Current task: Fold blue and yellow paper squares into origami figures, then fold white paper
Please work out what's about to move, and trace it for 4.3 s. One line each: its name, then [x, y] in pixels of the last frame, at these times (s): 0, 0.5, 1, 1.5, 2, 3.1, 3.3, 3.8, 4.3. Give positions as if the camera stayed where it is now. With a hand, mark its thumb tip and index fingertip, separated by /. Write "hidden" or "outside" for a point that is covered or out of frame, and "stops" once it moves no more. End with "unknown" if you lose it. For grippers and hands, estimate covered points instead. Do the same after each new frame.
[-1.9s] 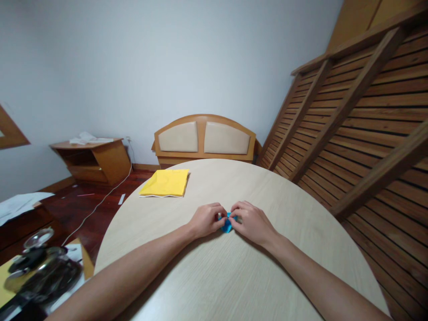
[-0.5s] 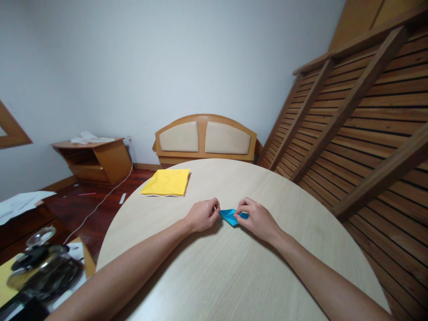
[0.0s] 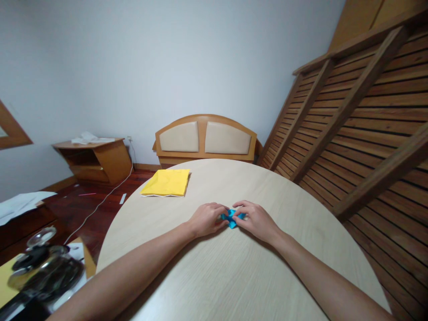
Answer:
left hand: [227, 222]/[230, 217] [224, 216]/[223, 217] [229, 229]/[229, 212] [228, 226]/[231, 214] [226, 222]/[227, 217] [227, 227]/[232, 227] [227, 227]/[232, 228] [228, 228]/[233, 228] [227, 224]/[233, 214]
right hand: [236, 217]/[232, 219] [236, 215]/[233, 216] [235, 216]/[233, 219] [234, 215]/[232, 218] [234, 219]/[232, 218] [237, 228]/[234, 227] [239, 227]/[237, 229] [235, 225]/[235, 225] [241, 220]/[236, 217]

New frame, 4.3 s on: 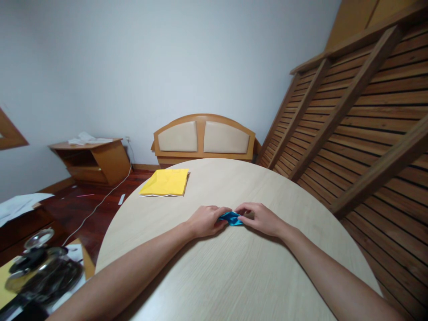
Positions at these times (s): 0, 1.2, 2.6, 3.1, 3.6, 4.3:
left hand: [226, 223]/[231, 213] [228, 223]/[231, 216] [228, 224]/[232, 220] [229, 225]/[236, 226] [228, 227]/[235, 229] [227, 220]/[233, 216]
right hand: [239, 218]/[234, 215] [237, 218]/[235, 219] [235, 222]/[232, 221] [237, 224]/[234, 226] [244, 228]/[239, 226] [239, 222]/[231, 213]

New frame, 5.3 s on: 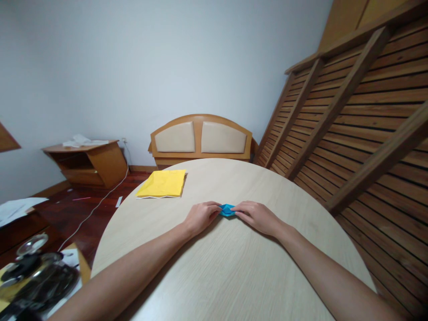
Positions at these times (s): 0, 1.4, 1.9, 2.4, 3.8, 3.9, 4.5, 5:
blue origami paper: [227, 211] [272, 179] [275, 185] [273, 186] [276, 183] stops
yellow paper square: [163, 184] [163, 184] [163, 184] [163, 184] [163, 184] [163, 184] [162, 183] [194, 190]
left hand: [219, 212]/[225, 213] [216, 213]/[217, 205] [216, 213]/[217, 205] [216, 212]/[217, 206] [204, 201]/[205, 195] [193, 196]/[194, 189] [175, 192]/[179, 189] [208, 202]/[215, 201]
right hand: [236, 214]/[228, 211] [280, 190]/[278, 185] [279, 194]/[282, 187] [281, 196]/[279, 188] [245, 206]/[243, 195] [240, 210]/[237, 199] stops

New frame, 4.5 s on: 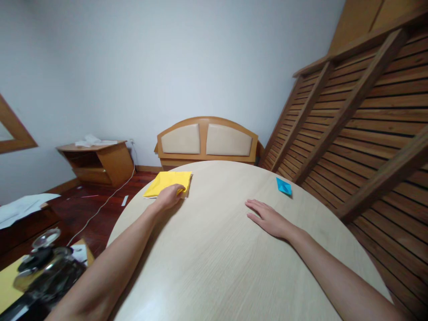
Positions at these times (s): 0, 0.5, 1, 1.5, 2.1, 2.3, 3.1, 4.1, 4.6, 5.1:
yellow paper square: [170, 184] [202, 192] [223, 214] [235, 226] [233, 220] [233, 219] [232, 220] [228, 209] stops
left hand: [181, 193]/[186, 191] [215, 204]/[221, 203] [219, 212]/[219, 199] [229, 222]/[229, 214] [230, 215]/[228, 202] [225, 212]/[222, 201] [229, 223]/[230, 207] [216, 239]/[221, 214] [213, 227]/[217, 217] [210, 234]/[213, 213]
right hand: [247, 215]/[244, 204] [248, 214]/[244, 203] [248, 211]/[245, 202] [228, 211]/[227, 202] [228, 211]/[227, 201] [232, 212]/[234, 200] [233, 218]/[232, 205] [239, 238]/[233, 209] [248, 233]/[242, 211] [255, 224]/[246, 216]

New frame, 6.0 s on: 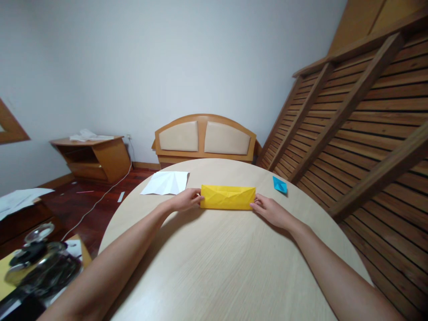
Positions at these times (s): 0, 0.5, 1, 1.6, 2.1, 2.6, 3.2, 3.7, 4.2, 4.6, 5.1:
yellow paper square: [228, 198] [227, 202] [230, 207] [229, 208] [227, 206] [228, 205] [229, 208] [229, 204] [232, 194] stops
left hand: [206, 199]/[205, 201] [204, 200]/[202, 184] [224, 220]/[226, 206] [224, 223]/[228, 212] [224, 217]/[223, 217] unknown
right hand: [250, 204]/[247, 203] [251, 204]/[247, 192] [245, 205]/[240, 199] [234, 218]/[233, 203] [231, 219]/[225, 213] [239, 212]/[233, 213] [240, 216]/[232, 213] [239, 208]/[232, 207] [238, 203]/[233, 198] [239, 201]/[238, 199] [240, 199]/[241, 196]

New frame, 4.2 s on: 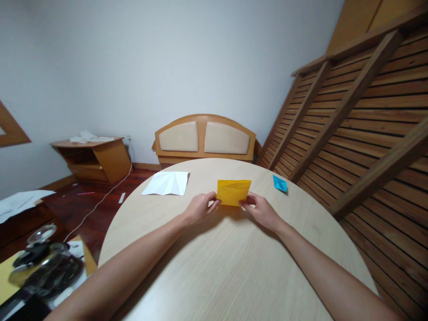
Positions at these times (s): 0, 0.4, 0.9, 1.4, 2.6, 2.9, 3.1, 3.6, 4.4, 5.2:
yellow paper square: [233, 193] [233, 192] [231, 194] [231, 199] [229, 223] [231, 227] [232, 226] [236, 217] [229, 220] [226, 211]
right hand: [239, 202]/[234, 197] [240, 200]/[238, 198] [241, 198]/[242, 195] [240, 198]/[242, 195] [233, 206]/[230, 204] [229, 208]/[228, 211] [231, 206]/[231, 210] [240, 198]/[237, 194] [231, 206]/[226, 202] [237, 202]/[234, 201]

